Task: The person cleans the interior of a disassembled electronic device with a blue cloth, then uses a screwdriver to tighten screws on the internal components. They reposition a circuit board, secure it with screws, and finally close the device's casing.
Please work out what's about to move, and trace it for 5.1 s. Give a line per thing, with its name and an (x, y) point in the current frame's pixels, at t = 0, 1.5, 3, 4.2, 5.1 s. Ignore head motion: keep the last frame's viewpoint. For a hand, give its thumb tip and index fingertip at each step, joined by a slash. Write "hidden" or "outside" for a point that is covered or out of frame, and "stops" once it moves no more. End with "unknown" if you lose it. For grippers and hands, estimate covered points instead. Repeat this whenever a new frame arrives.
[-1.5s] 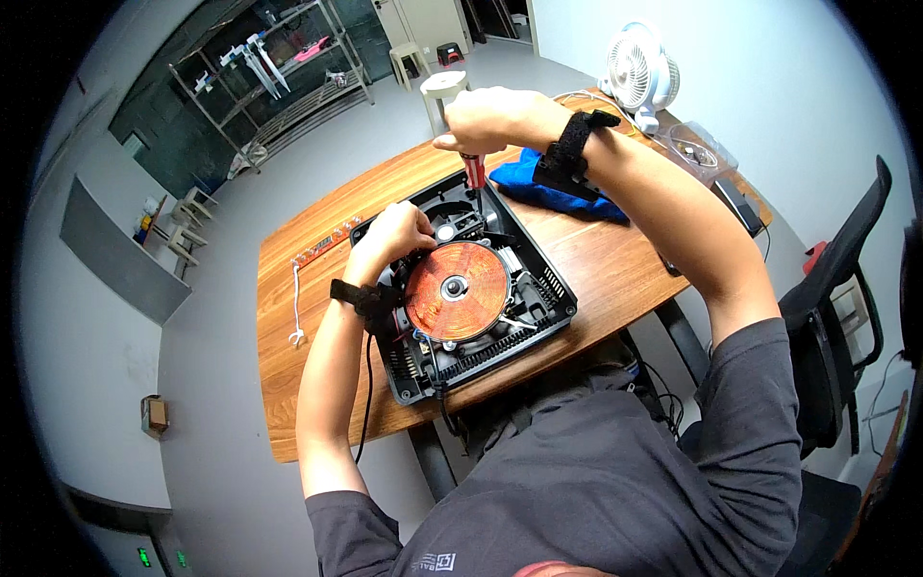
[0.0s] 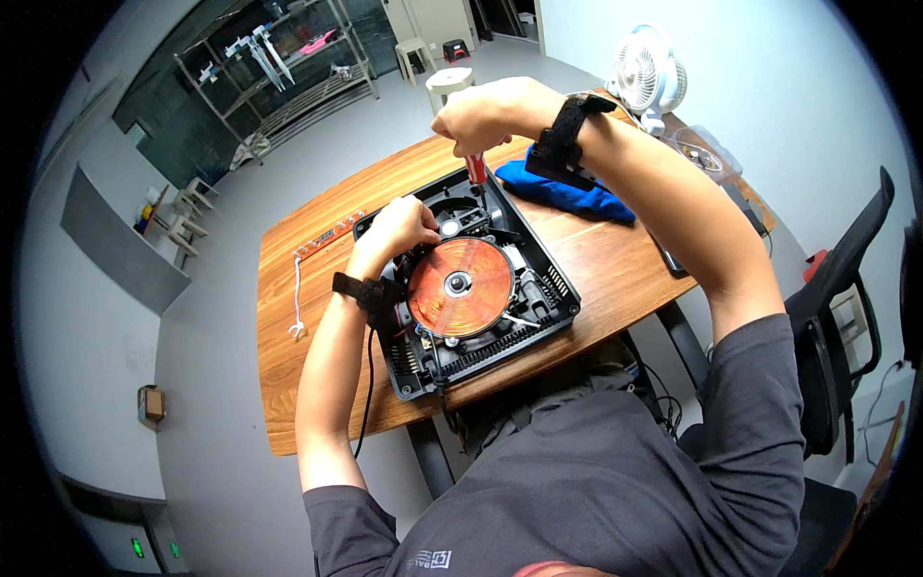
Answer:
red and black screwdriver: (476, 167) (482, 174) (450, 152) (424, 169) (431, 172)
left hand: (432, 242)/(429, 230) (344, 284)/(345, 272) (412, 233)/(410, 223) (411, 226)/(411, 213) (415, 230)/(417, 214)
right hand: (470, 150)/(477, 139) (475, 151)/(491, 147) (443, 139)/(455, 118) (424, 154)/(433, 133) (428, 151)/(444, 131)

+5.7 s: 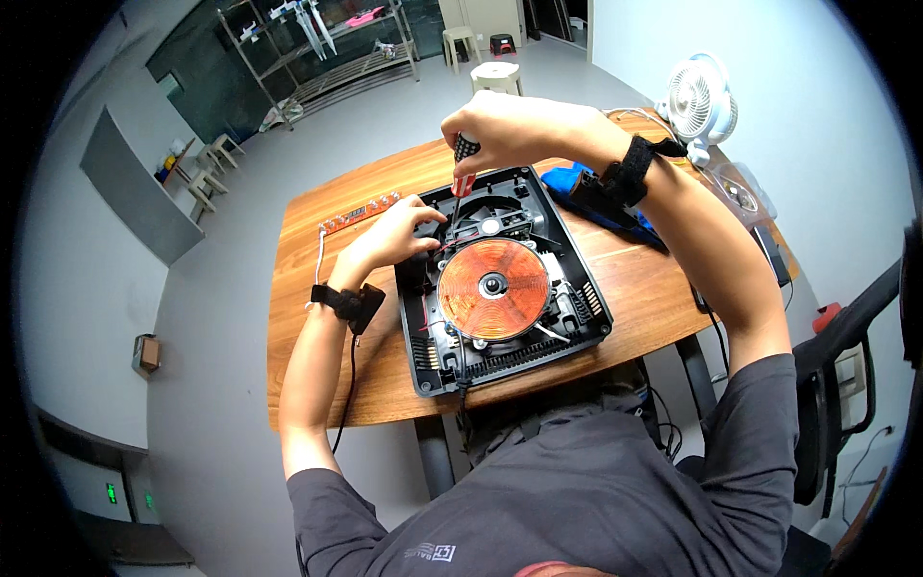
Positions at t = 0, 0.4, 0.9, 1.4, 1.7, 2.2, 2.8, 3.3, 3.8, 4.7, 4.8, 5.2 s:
red and black screwdriver: (463, 183) (449, 196) (447, 197) (446, 200) (445, 199) (454, 194) (441, 196) stops
right hand: (460, 174)/(465, 147) (446, 187)/(449, 161) (444, 187)/(447, 161) (439, 190)/(447, 162) (428, 179)/(443, 158) (426, 163)/(440, 142) (413, 167)/(431, 158) (414, 166)/(422, 156) (410, 165)/(419, 158) (413, 181)/(412, 150) (417, 176)/(416, 148) (422, 176)/(428, 159)

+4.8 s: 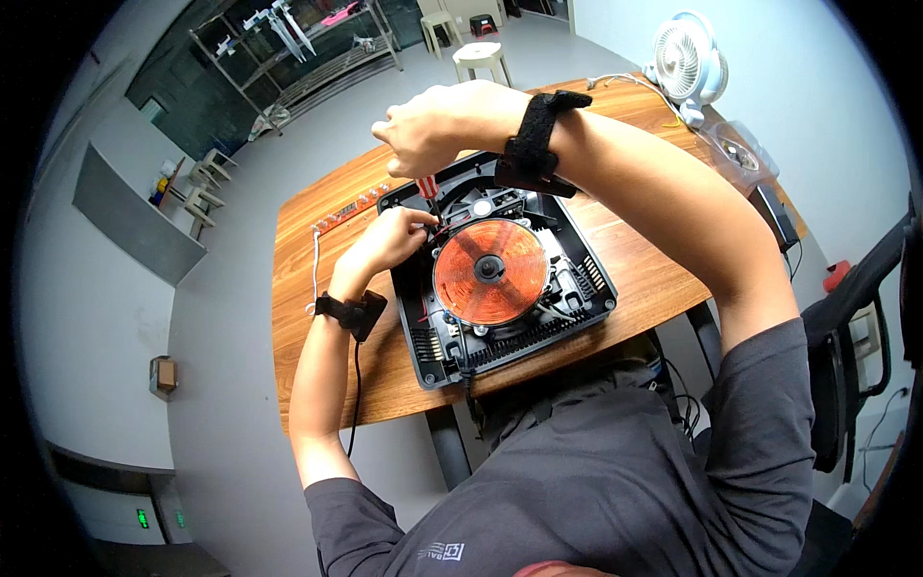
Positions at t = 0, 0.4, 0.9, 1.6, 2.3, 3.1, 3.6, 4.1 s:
right hand: (400, 164)/(396, 136) (405, 163)/(410, 146) (395, 169)/(402, 144) (387, 159)/(395, 137) (402, 166)/(410, 149) (407, 168)/(411, 144) (406, 166)/(408, 149) (408, 163)/(420, 144)

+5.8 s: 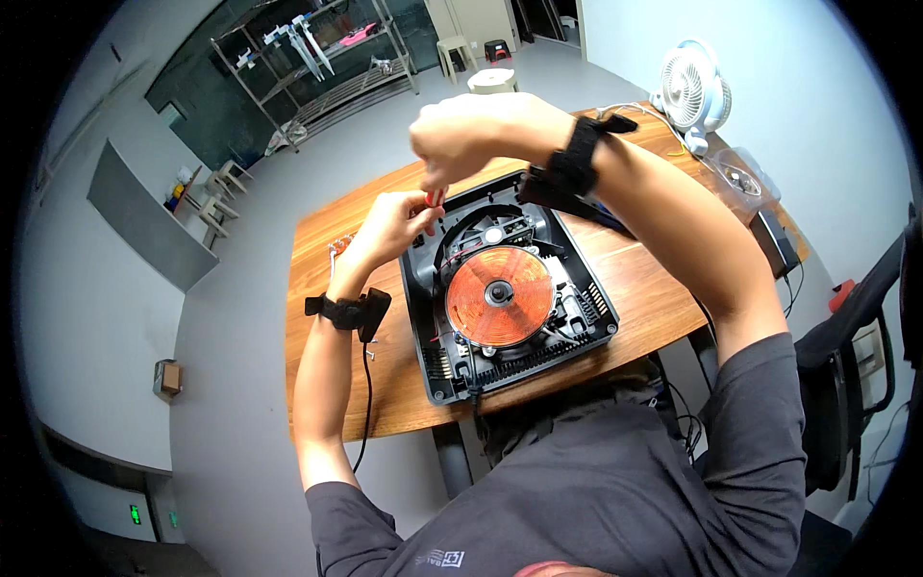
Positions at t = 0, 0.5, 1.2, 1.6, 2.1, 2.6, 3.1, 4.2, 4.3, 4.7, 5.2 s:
red and black screwdriver: (434, 196) (557, 212) (606, 240) (600, 243) (606, 249) stops
orange circuit board strip with white cable: (343, 242) (343, 242) (343, 242) (358, 229) (374, 211) (396, 147) (474, 148) (483, 175) (484, 172) (477, 179) (464, 185)
left hand: (438, 216)/(440, 215) (507, 212)/(509, 199) (364, 228)/(363, 217) (362, 239)/(369, 218) (365, 235)/(371, 223) (362, 191)/(372, 171) (442, 203)/(449, 182) (454, 215)/(458, 197) (438, 217)/(442, 201) (429, 239)/(425, 222) (429, 240)/(420, 223)
right hand: (438, 185)/(458, 165) (575, 224)/(592, 217) (615, 251)/(629, 252) (604, 252)/(622, 253) (596, 237)/(628, 242) (531, 174)/(539, 159) (509, 181)/(496, 158) (527, 202)/(515, 192) stops

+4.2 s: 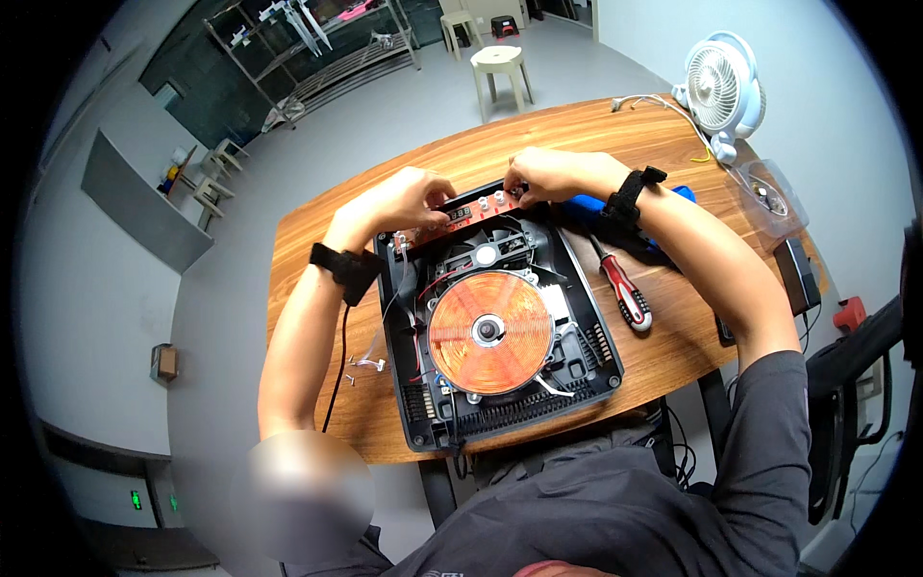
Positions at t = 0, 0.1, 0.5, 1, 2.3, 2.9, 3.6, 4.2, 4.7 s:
left hand: (442, 223)/(447, 201) (423, 225)/(429, 204) (413, 248)/(410, 226) (413, 249)/(405, 228) (383, 262)/(397, 238) (405, 301)/(408, 294) (410, 310)/(412, 301) (417, 358)/(414, 347) (428, 352)/(427, 348)

